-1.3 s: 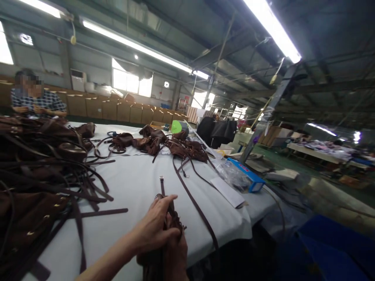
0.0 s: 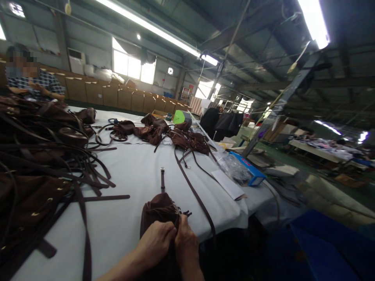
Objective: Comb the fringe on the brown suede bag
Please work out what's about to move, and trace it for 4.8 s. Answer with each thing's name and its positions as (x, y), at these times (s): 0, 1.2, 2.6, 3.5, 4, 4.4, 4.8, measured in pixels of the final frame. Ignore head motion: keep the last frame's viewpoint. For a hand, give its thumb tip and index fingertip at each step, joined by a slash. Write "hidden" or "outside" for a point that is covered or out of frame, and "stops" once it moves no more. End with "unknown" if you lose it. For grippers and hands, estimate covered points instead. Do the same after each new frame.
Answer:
brown suede fringed bag: (159, 226) (157, 242) (134, 237) (134, 221) (136, 229) (138, 227) (143, 228)
white comb: (179, 215) (165, 231) (216, 248) (232, 242) (165, 229) (202, 234) (151, 216)
left hand: (174, 226)/(168, 238) (154, 230)/(154, 221) (127, 215)/(126, 207) (123, 205)/(122, 197) (127, 214)/(127, 208) (129, 212)/(130, 210) (144, 213)/(139, 207)
right hand: (180, 227)/(174, 220) (181, 249)/(171, 237) (219, 260)/(215, 249) (230, 257)/(231, 241) (167, 242)/(163, 219) (203, 223)/(205, 213) (150, 241)/(155, 216)

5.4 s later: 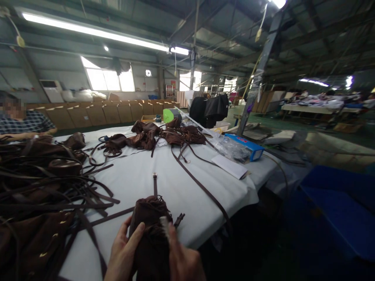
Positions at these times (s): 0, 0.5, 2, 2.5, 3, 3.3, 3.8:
brown suede fringed bag: (151, 238) (152, 236) (139, 230) (129, 240) (132, 241) (130, 239) (129, 237)
white comb: (165, 229) (189, 232) (156, 226) (195, 218) (171, 212) (165, 198) (142, 205)
left hand: (144, 222)/(135, 210) (143, 224)/(137, 212) (136, 217)/(127, 208) (115, 224)/(112, 213) (120, 236)/(116, 224) (109, 240)/(108, 228) (124, 216)/(128, 207)
right hand: (178, 244)/(177, 221) (194, 224)/(192, 212) (157, 244)/(154, 221) (197, 231)/(196, 212) (187, 229)/(173, 208) (176, 211)/(168, 196) (150, 217)/(145, 204)

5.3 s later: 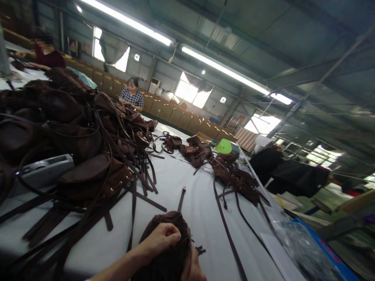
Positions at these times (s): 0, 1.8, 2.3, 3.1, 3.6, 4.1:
brown suede fringed bag: (167, 251) (156, 251) (156, 257) (165, 264) (161, 256) (159, 249)
white comb: hidden (147, 264) (171, 255) outside (198, 265) (196, 265)
left hand: (182, 232)/(179, 238) (158, 201)/(157, 203) (153, 236)/(155, 235) (168, 242)/(165, 237) (160, 237)/(159, 232) (143, 225)/(137, 209)
right hand: (189, 258)/(186, 242) outside/(152, 257) (182, 276)/(176, 255) outside outside/(200, 265) outside/(205, 259)

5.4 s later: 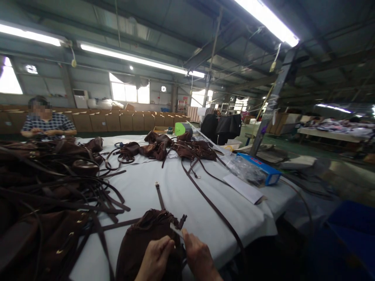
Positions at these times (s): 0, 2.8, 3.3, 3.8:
brown suede fringed bag: (146, 246) (149, 244) (147, 250) (155, 243)
white comb: (177, 231) (183, 215) (181, 222) (201, 227)
right hand: (193, 242)/(183, 229) (194, 227)/(191, 211) (193, 233)/(184, 220) (214, 238)/(202, 225)

